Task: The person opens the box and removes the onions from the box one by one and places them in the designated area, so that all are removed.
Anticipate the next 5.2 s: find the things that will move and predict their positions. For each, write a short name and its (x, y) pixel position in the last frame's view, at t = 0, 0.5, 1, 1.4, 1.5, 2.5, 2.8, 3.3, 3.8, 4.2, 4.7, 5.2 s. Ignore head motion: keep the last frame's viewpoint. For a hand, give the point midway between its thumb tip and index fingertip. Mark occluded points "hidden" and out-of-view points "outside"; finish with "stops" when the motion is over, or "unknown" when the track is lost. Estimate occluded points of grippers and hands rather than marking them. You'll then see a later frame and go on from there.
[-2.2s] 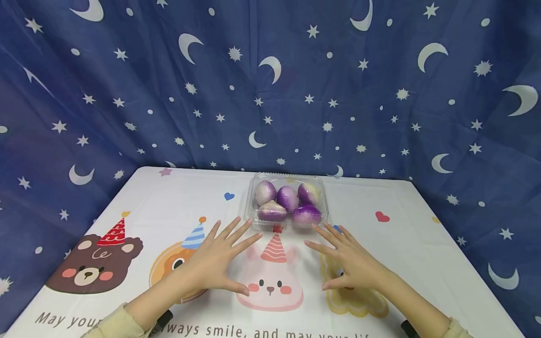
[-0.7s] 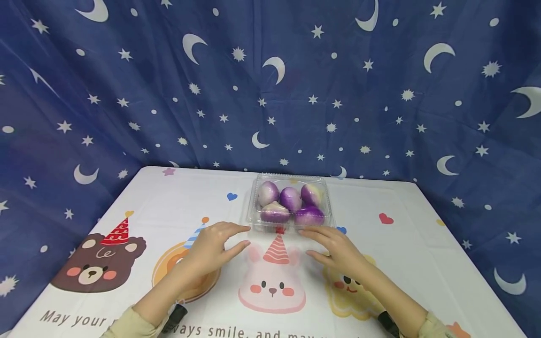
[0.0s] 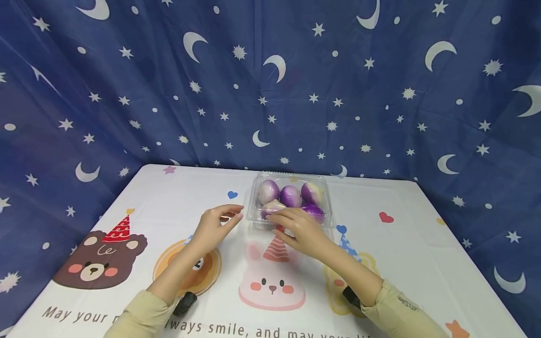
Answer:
right hand: (269, 225) (254, 216) (249, 214) (249, 216) (248, 216) (250, 219) (249, 218) (252, 217) (250, 216) (252, 212) (251, 217) (255, 218)

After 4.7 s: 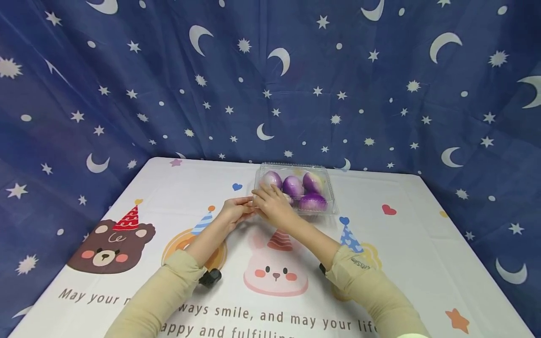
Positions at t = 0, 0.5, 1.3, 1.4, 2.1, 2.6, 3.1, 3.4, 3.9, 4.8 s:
left hand: (252, 203) (254, 203) (253, 204) (253, 206) (262, 216) (279, 216) (299, 219) (307, 214) (311, 212) (330, 211)
right hand: (255, 208) (259, 209) (281, 211) (287, 210) (327, 212) (333, 215) (333, 213) stops

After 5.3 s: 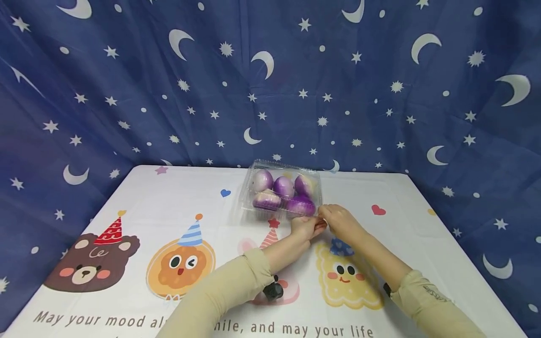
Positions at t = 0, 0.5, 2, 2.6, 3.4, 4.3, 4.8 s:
left hand: (322, 220) (317, 218) (251, 198) (249, 204) (248, 216) (248, 223) unknown
right hand: (324, 215) (320, 204) (324, 186) (323, 179) (326, 154) (318, 175) (319, 173)

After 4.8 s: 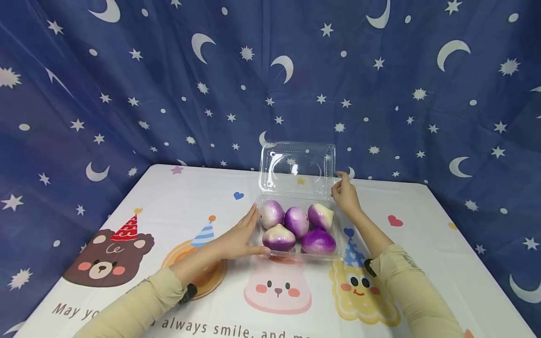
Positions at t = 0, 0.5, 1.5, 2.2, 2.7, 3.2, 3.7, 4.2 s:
purple and white onion: (320, 216) (320, 216) (320, 216) (320, 216) (320, 216) (320, 216) (320, 231) (323, 229)
right hand: (335, 179) (332, 183) (329, 186) (333, 185) (331, 190) (326, 207) (323, 212) (322, 216)

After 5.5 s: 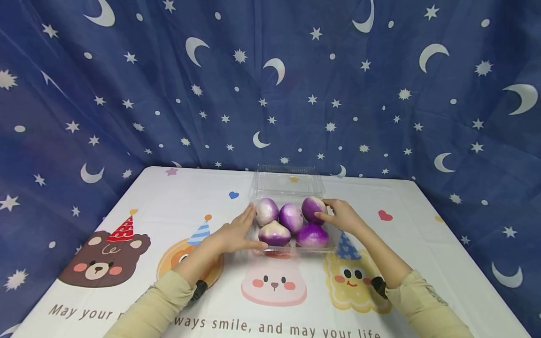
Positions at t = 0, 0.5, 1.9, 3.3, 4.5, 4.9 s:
purple and white onion: (314, 209) (315, 207) (333, 205) (349, 192) (338, 196) (337, 199)
right hand: (315, 208) (316, 206) (330, 207) (348, 191) (336, 194) (335, 196)

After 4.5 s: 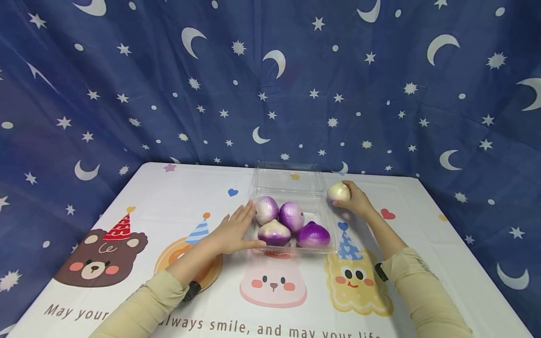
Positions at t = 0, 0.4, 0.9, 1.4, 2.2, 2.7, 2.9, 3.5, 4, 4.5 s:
right hand: (338, 192) (337, 194) (337, 193) (338, 190) (339, 183) (324, 195) (318, 201) (315, 215) (311, 225) (312, 229)

